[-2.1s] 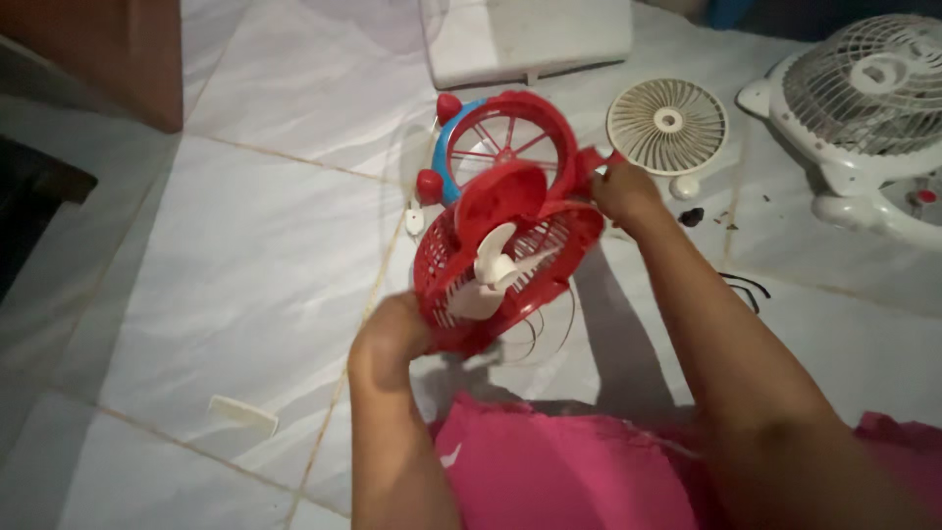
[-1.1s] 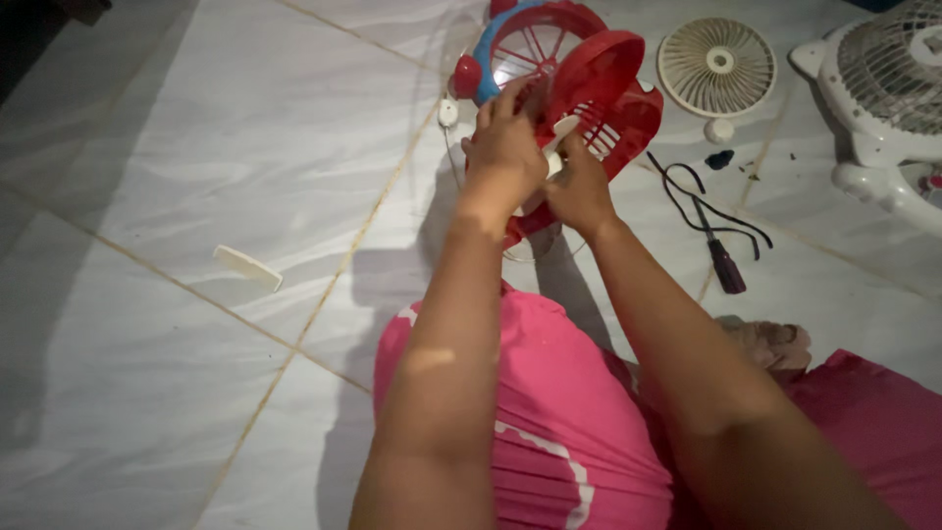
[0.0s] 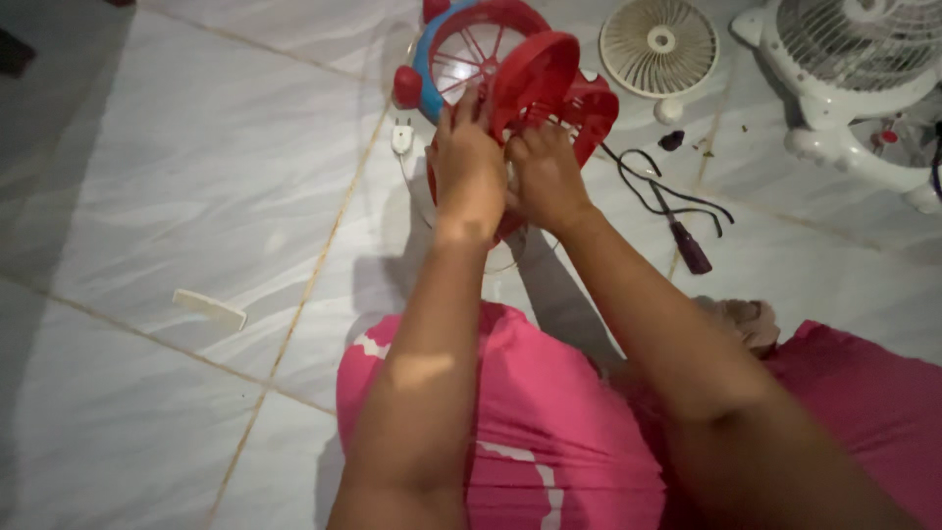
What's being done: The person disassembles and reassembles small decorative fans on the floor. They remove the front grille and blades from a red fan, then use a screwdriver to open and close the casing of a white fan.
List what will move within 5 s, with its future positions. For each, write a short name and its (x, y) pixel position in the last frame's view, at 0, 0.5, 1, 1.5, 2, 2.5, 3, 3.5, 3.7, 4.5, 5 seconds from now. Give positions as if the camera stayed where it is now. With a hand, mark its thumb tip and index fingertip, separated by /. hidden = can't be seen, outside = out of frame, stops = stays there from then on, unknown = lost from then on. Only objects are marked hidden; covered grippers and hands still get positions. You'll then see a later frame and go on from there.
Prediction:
red fan housing with rear grille: (523, 140) (522, 147) (512, 138) (518, 142) (520, 140) (527, 135) (536, 134) (541, 137) (543, 135) (554, 141) (555, 136)
white three-blade propeller: (512, 161) (509, 158) (515, 158) (524, 160) (527, 163) (533, 157) (540, 150) (540, 161) stops
left hand: (499, 139)/(492, 89) (482, 145)/(467, 81) (486, 168)/(477, 145) (488, 159)/(491, 144) (490, 155)/(492, 148) (544, 202)/(549, 182) (530, 173)/(468, 88) (523, 166)/(512, 94) (521, 167)/(514, 98) (527, 183)/(519, 103) (525, 181)/(520, 107)
right hand: (499, 184)/(507, 145) (510, 191)/(512, 161) (537, 140)/(527, 139) (537, 142)/(533, 141) (542, 143)/(536, 147) (523, 174)/(534, 146) (534, 166)/(549, 133) (526, 167)/(551, 147) (531, 169)/(552, 147) (528, 181)/(558, 157) (530, 180)/(559, 150)

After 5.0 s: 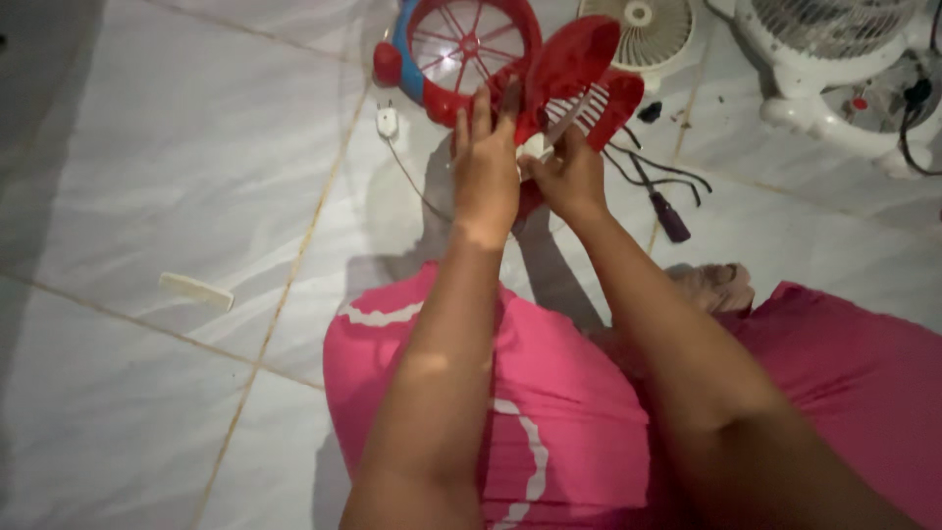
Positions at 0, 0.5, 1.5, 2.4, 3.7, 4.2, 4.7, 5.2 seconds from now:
red fan housing with rear grille: (548, 118) (550, 126) (565, 99) (557, 102) (555, 108) (559, 112) (551, 106) (471, 116)
white three-blade propeller: (536, 147) (538, 152) (567, 130) hidden hidden hidden hidden (471, 127)
left hand: (518, 162)/(513, 87) (515, 156)/(516, 86) (498, 85)/(488, 92) (505, 95)/(479, 92) (507, 98)/(473, 95) (465, 105)/(474, 101) (482, 104)/(482, 100) (413, 107)/(403, 66)
right hand: (522, 163)/(551, 133) (523, 168)/(551, 131) (571, 104)/(561, 95) (574, 104)/(562, 99) (577, 118)/(565, 113) (564, 112)/(557, 114) (545, 115)/(540, 113) (466, 142)/(490, 129)

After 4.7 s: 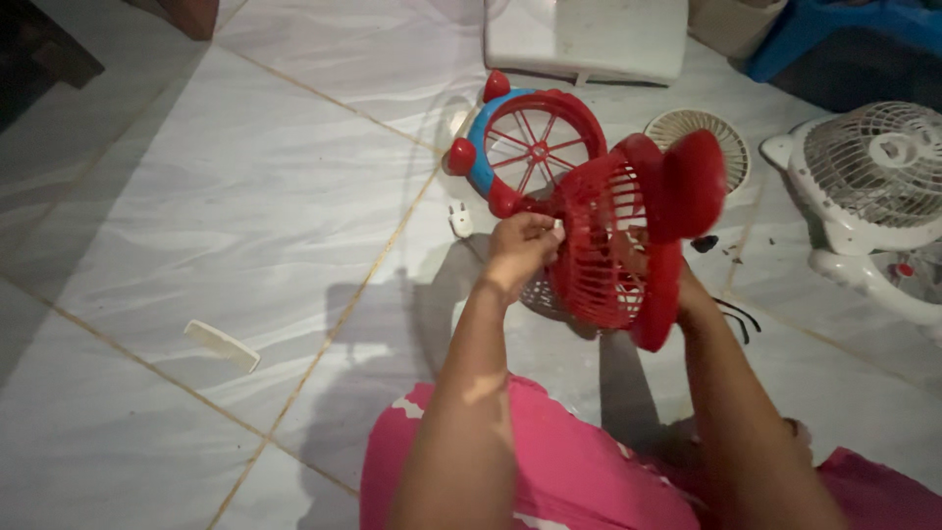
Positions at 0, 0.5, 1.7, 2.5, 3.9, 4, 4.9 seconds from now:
red fan housing with rear grille: (621, 240) (549, 241) (511, 220) (507, 191) (558, 211) (556, 216) (470, 269)
white three-blade propeller: hidden (547, 250) (512, 229) (506, 203) (556, 223) (553, 228) (470, 281)
left hand: (556, 230)/(554, 224) (508, 234)/(502, 197) (525, 291)/(464, 258) (501, 279)/(479, 263) (490, 276)/(482, 251) (501, 282)/(491, 260) (451, 329)/(436, 327)
right hand: (617, 248)/(607, 242) (536, 260)/(554, 247) (557, 265)/(561, 259) (548, 304)/(546, 262) (532, 313)/(533, 293) (532, 315)/(529, 291) (523, 330)/(519, 312)

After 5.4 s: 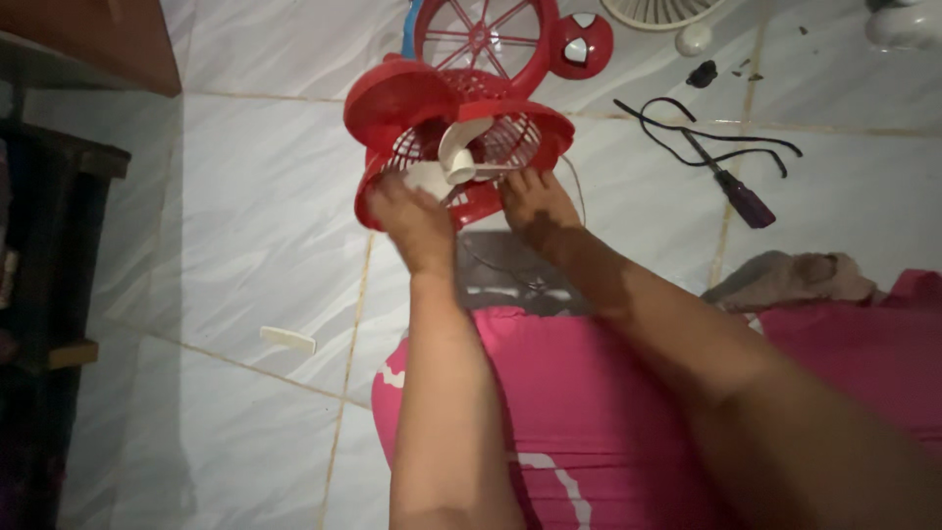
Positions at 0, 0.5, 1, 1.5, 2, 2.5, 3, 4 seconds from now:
red fan housing with rear grille: (456, 150) (468, 130) (473, 131) (472, 137) (464, 143) (467, 116) (507, 82) (487, 99)
white three-blade propeller: (459, 168) (472, 140) (473, 151) (473, 154) (465, 158) (468, 130) (488, 103) (481, 115)
left hand: (417, 190)/(397, 168) (438, 181)/(433, 169) (442, 148)/(436, 130) (455, 145)/(447, 130) (448, 156)/(436, 144) (409, 161)/(380, 119) (444, 99)/(444, 33) (449, 114)/(454, 79)
right hand: (516, 204)/(511, 187) (531, 189)/(525, 169) (503, 168)/(495, 172) (497, 171)/(491, 164) (485, 142)/(473, 162) (491, 154)/(499, 135) (477, 123)/(507, 92) (478, 137)/(498, 107)

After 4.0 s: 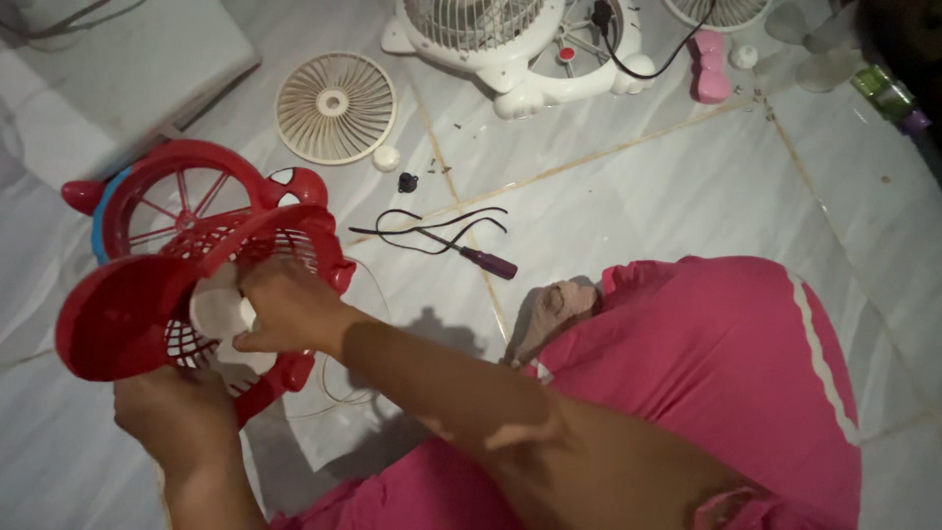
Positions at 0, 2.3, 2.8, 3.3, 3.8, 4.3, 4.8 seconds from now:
red fan housing with rear grille: (228, 309) hidden (268, 252) (296, 250) (270, 268) (214, 289) (264, 259)
white three-blade propeller: (235, 321) hidden (302, 269) (290, 278) (293, 274) (298, 297) (284, 283)
translucent fan blades: (821, 47) outside (451, 277) (320, 283) (312, 283) (670, 105) (882, 63)
right hand: (242, 345)/(253, 301) (893, 30)/(890, 36) (480, 171)/(480, 171) (384, 246)/(381, 247) (371, 250)/(364, 247) (633, 104)/(629, 104) (825, 97)/(821, 96)

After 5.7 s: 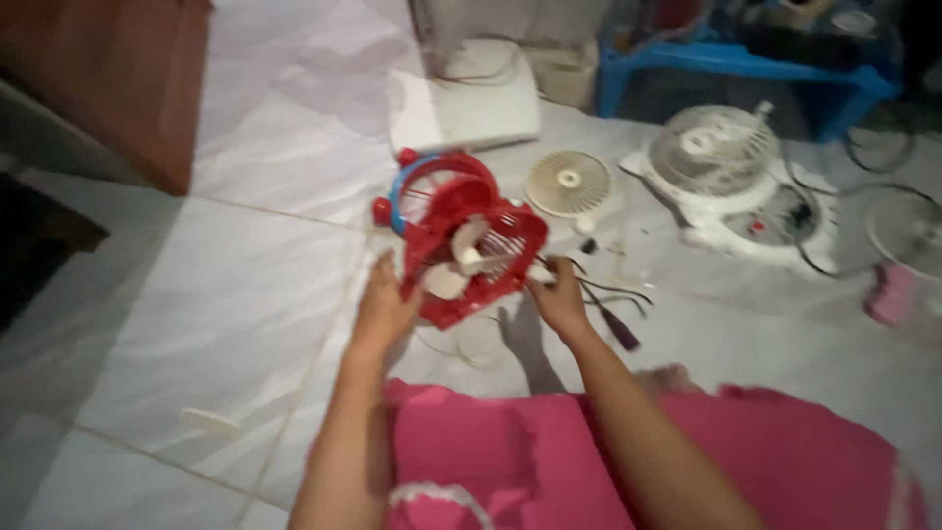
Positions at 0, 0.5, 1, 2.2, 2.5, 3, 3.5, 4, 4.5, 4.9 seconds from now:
red fan housing with rear grille: (471, 258) (433, 276) (356, 303) (362, 283) stops
white three-blade propeller: (469, 261) (403, 271) (336, 293) (368, 277) stops
thin black cord: (606, 291) (606, 291) (606, 291) (606, 302) (574, 280) (560, 275) (559, 264) stops
left hand: (421, 281)/(387, 246) (342, 285)/(348, 278) (271, 311)/(275, 319) (590, 310)/(592, 306) (543, 293)/(544, 294) (551, 289)/(553, 276) (603, 275)/(607, 261) (576, 269)/(568, 245) (523, 282)/(519, 256) (471, 309)/(452, 269)
right hand: (531, 279)/(552, 257) (489, 281)/(504, 239) (435, 313)/(441, 294) (641, 320)/(645, 316) (600, 284)/(599, 279) (654, 269)/(662, 244) (646, 265)/(645, 255) (637, 260)/(639, 248) (669, 279)/(692, 264) (732, 314)/(753, 289)

